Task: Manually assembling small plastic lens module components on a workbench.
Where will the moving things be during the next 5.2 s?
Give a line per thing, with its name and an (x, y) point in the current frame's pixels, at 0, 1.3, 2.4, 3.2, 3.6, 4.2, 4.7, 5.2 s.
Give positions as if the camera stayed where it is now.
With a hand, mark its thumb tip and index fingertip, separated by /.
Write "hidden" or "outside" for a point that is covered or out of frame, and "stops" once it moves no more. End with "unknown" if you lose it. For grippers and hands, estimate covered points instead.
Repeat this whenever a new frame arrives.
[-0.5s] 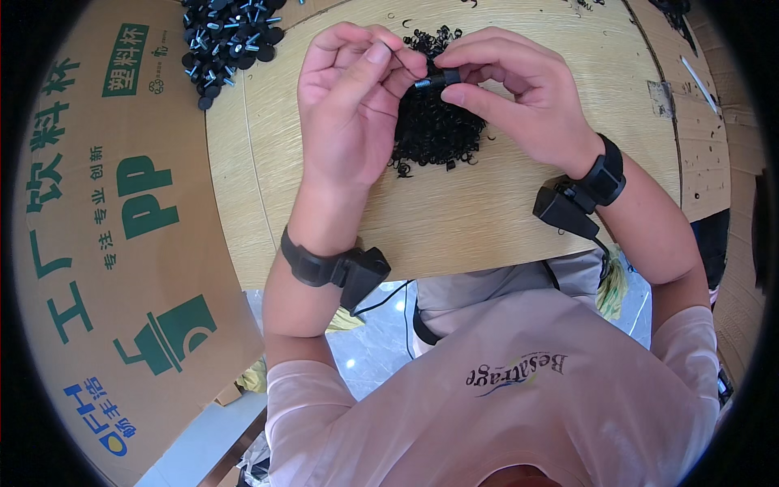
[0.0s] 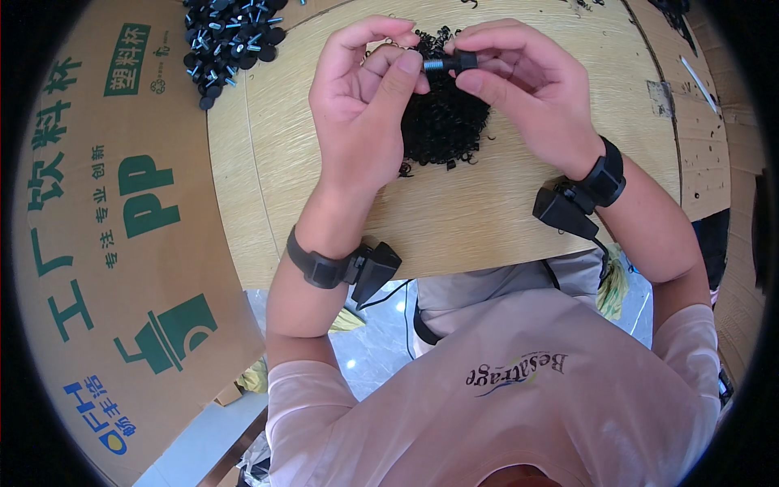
black-capped threaded bolt: (450, 62) (454, 80) (463, 62) (467, 61) (459, 70) (465, 74) (470, 51) (513, 15)
left hand: (414, 60)/(398, 25) (428, 75)/(412, 16) (357, 21)/(355, 64) (446, 69)/(426, 62) (363, 37)/(361, 76) (455, 98)/(445, 65) (418, 62)/(383, 101) (420, 70)/(442, 71)
right hand: (462, 85)/(456, 43) (460, 95)/(455, 59) (468, 81)/(466, 46) (468, 81)/(463, 50) (465, 89)/(463, 53) (474, 88)/(466, 57) (476, 71)/(474, 40) (531, 5)/outside

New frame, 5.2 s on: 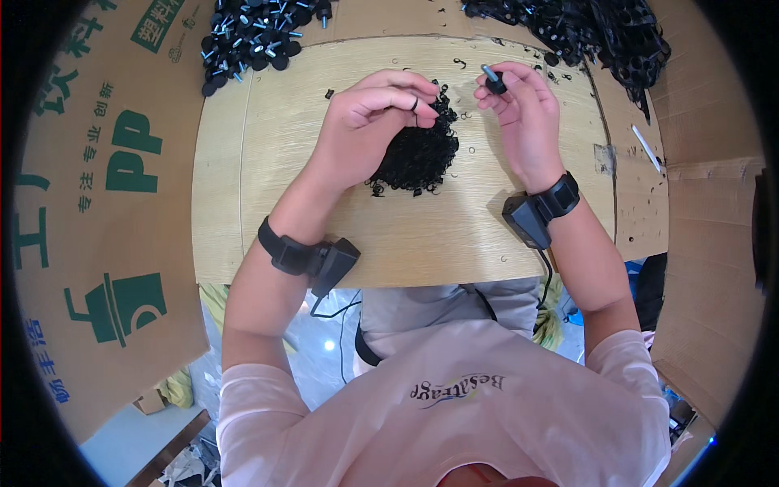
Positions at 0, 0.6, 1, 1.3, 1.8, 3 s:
black-capped threaded bolt: (493, 80) (481, 88) (475, 90) (437, 123) hidden hidden
left hand: (411, 110)/(429, 114) (405, 118)/(415, 107) (424, 124)/(406, 109) (425, 130)/(407, 133) (280, 39)/(316, 43) (333, 50)/(343, 79)
right hand: (509, 74)/(495, 67) (494, 79)/(482, 73) (484, 83)/(474, 76) (444, 136)/(437, 113) (463, 112)/(454, 92) (577, 63)/(569, 59)

